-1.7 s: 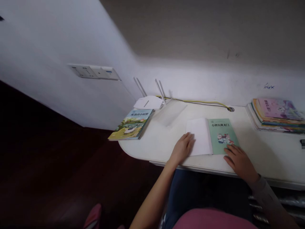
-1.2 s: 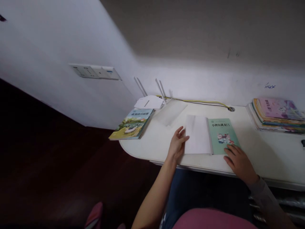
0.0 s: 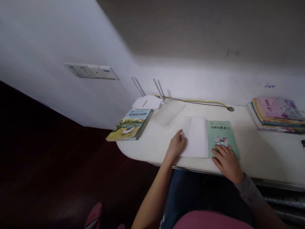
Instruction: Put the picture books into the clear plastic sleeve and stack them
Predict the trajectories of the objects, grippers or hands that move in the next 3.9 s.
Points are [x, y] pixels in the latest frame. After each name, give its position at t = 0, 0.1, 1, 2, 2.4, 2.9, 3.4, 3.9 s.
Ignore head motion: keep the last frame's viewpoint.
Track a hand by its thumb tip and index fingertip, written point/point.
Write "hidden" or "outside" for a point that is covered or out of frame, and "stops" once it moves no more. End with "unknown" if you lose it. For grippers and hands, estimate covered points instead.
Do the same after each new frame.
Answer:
green picture book: [211, 138] [211, 138] [221, 138] [222, 137] [230, 138] [212, 136] [197, 137] [196, 137]
clear plastic book sleeve: [204, 137] [204, 138] [216, 135] [222, 137] [230, 138] [212, 136] [200, 138] [199, 137]
left hand: [185, 138]/[182, 130] [185, 138]/[182, 129] [210, 135]/[213, 128] [214, 138]/[212, 129] [217, 144]/[212, 130] [206, 132]/[210, 127] [188, 140]/[189, 133] [182, 139]/[179, 131]
right hand: [214, 157]/[212, 150] [212, 158]/[210, 150] [233, 148]/[235, 133] [236, 144]/[232, 138] [243, 141]/[241, 133] [212, 133]/[210, 128] [230, 139]/[229, 136] [191, 157]/[192, 147]

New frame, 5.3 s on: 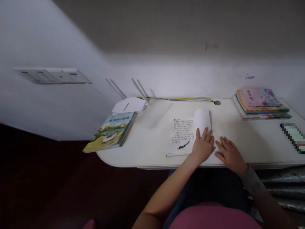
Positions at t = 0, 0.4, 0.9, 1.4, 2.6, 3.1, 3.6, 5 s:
green picture book: [190, 135] [191, 135] [192, 136] [190, 136] [193, 137] [193, 137] [191, 136] [208, 126]
clear plastic book sleeve: [203, 134] [207, 133] [209, 132] [208, 132] [207, 135] [207, 135] [207, 133] [208, 126]
left hand: [216, 147]/[219, 138] [222, 149]/[222, 140] [218, 145]/[218, 138] [214, 146]/[213, 138] [207, 118]/[206, 118] [209, 120]/[208, 117] [213, 142]/[208, 130] [188, 129]/[188, 123]
right hand: [216, 154]/[216, 142] [216, 155]/[217, 140] [217, 154]/[221, 139] [217, 142]/[220, 130] [215, 139]/[214, 129] [216, 140]/[214, 129] [216, 141]/[215, 129] [220, 133]/[217, 126]

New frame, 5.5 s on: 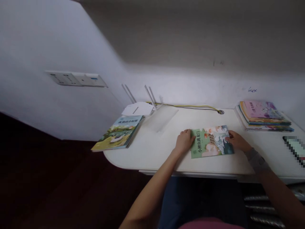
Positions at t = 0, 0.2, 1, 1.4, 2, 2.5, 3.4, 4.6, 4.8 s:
left hand: [194, 137]/[192, 134] [193, 131]/[192, 127] [195, 127]/[190, 121] [193, 127]/[191, 124] [196, 126]/[194, 129] [209, 133]/[207, 126] [197, 125]/[197, 127] [208, 133]/[207, 126] [204, 133]/[203, 126]
right hand: [226, 138]/[224, 134] [230, 127]/[228, 129] [223, 124]/[222, 121] [225, 123]/[223, 123] [222, 127]/[221, 129] [207, 137]/[207, 129] [221, 126]/[220, 126] [209, 136]/[209, 127] [215, 136]/[215, 127]

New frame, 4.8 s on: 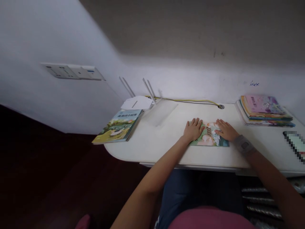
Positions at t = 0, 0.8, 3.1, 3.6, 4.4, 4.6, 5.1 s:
green picture book: [209, 134] [209, 133] [264, 102] stops
clear plastic book sleeve: [209, 134] [209, 133] [264, 102] stops
clear plastic book sleeve: [161, 113] [161, 113] [161, 113] [161, 113] [161, 111] [161, 111] [178, 95]
left hand: [204, 127]/[202, 121] [200, 120]/[197, 123] [189, 144]/[189, 138] [189, 144]/[190, 139] [160, 120]/[159, 118] [160, 120]/[159, 119] [177, 109]/[179, 103]
right hand: [214, 131]/[214, 122] [215, 131]/[215, 122] [272, 107]/[266, 109] unknown

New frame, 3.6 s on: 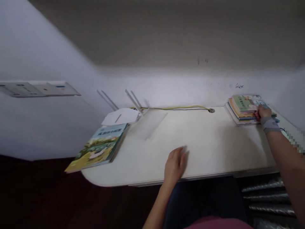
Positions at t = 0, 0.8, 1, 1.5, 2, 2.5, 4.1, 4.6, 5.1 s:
clear plastic book sleeve: [149, 125] [149, 124] [150, 124] [165, 106] [191, 123] [198, 142] [192, 144] [192, 144] [190, 142]
blue and yellow picture book: [99, 147] [99, 147] [99, 147] [99, 147] [99, 147] [99, 147] [160, 132] [212, 137] [210, 137]
left hand: [183, 156]/[183, 150] [150, 133]/[148, 130] [149, 133]/[148, 132] [166, 121]/[168, 114] [174, 140]/[175, 136] [175, 155]/[176, 151] [146, 149]/[143, 151] [197, 151]/[196, 143] [185, 154]/[184, 146]

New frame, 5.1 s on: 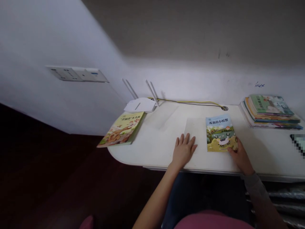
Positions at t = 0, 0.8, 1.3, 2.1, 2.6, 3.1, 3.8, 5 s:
clear plastic book sleeve: [202, 135] [200, 136] [200, 136] [199, 136] [196, 135] [197, 132] [195, 132] [194, 132]
blue and yellow picture book: [221, 134] [219, 136] [219, 136] [219, 135] [218, 133] [216, 133] [216, 136] [215, 136]
right hand: [228, 147]/[234, 136] [214, 145]/[205, 134] [217, 145]/[211, 134] [204, 148]/[201, 138] [203, 142]/[201, 139] [202, 137]/[197, 133] [205, 126]/[206, 118] [203, 128]/[204, 119]

